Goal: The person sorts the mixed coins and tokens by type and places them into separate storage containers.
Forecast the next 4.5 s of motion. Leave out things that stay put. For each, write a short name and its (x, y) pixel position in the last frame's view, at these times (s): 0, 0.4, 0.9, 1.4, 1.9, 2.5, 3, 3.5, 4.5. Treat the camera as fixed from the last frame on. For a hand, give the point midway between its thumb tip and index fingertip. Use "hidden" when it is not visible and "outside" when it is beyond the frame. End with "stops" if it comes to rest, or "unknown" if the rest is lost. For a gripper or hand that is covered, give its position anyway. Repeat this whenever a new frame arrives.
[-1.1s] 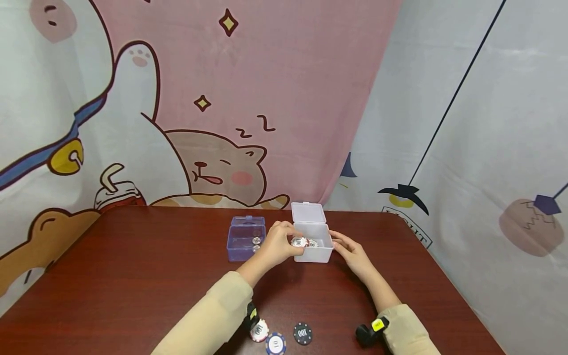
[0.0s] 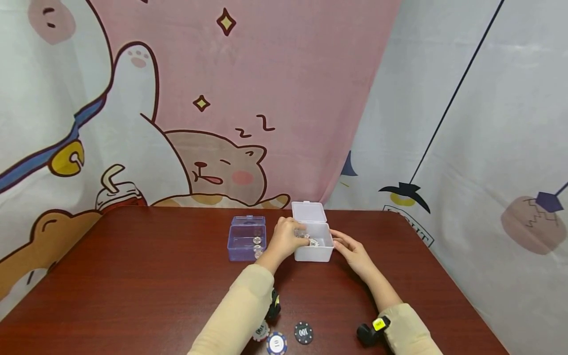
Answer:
black poker chip: (304, 332) (304, 332) (304, 332) (304, 332) (304, 332) (304, 332) (303, 334) (302, 335) (299, 309)
left hand: (314, 236) (317, 234) (326, 244) (327, 266) (325, 305) (315, 334) (311, 338) (311, 339) (306, 313)

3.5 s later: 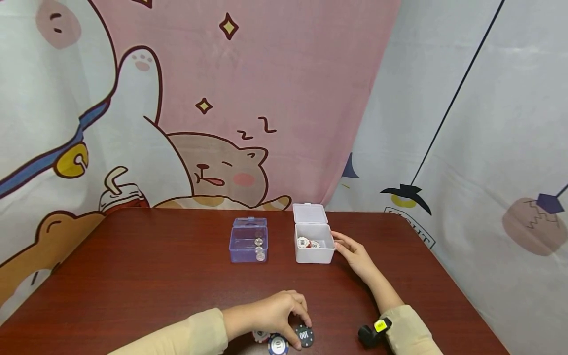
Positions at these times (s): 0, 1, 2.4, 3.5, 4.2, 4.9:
black poker chip: (304, 336) (301, 310) (303, 239) (308, 236) (319, 245) (319, 245)
left hand: (312, 340) (307, 314) (312, 240) (317, 236) (315, 233) (313, 248)

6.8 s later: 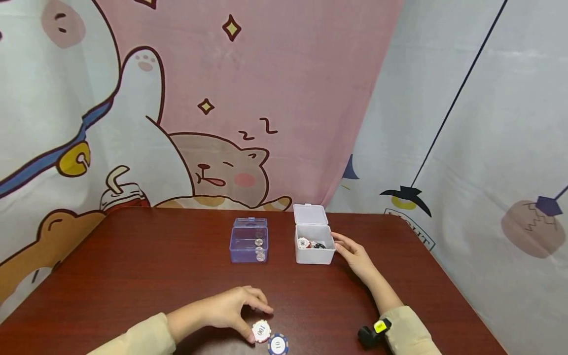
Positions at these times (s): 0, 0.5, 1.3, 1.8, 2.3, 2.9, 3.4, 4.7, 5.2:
white poker chip with red edge marks: (261, 330) (261, 331) (261, 325) (267, 302) (278, 283) (293, 255) (302, 239) (312, 235) (319, 243)
left hand: (272, 328) (270, 337) (271, 331) (277, 305) (288, 286) (303, 258) (311, 241) (321, 234) (321, 232)

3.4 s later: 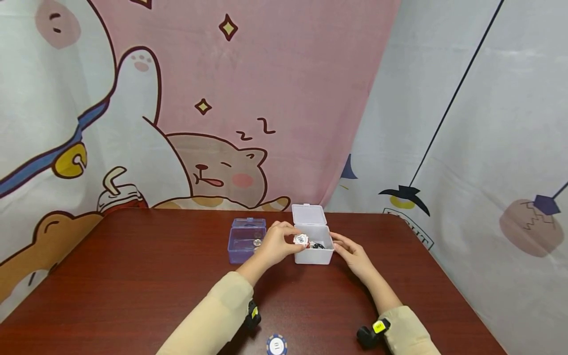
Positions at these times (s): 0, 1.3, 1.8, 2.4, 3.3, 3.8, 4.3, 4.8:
white poker chip with red edge marks: (301, 240) (311, 236) (317, 243) stops
left hand: (310, 241) (320, 235) (320, 232) (322, 238) (312, 293) (304, 321) (292, 342) (286, 350)

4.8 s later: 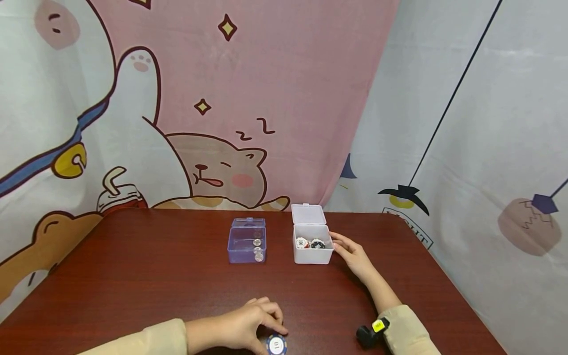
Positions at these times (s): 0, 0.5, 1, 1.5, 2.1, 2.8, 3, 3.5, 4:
blue and white poker chip: (276, 345) (275, 346) (275, 348) (283, 333) (288, 301) (297, 266) (299, 259) (301, 241) (306, 235)
left hand: (286, 349) (285, 352) (285, 354) (293, 340) (299, 306) (308, 269) (309, 261) (312, 243) (316, 236)

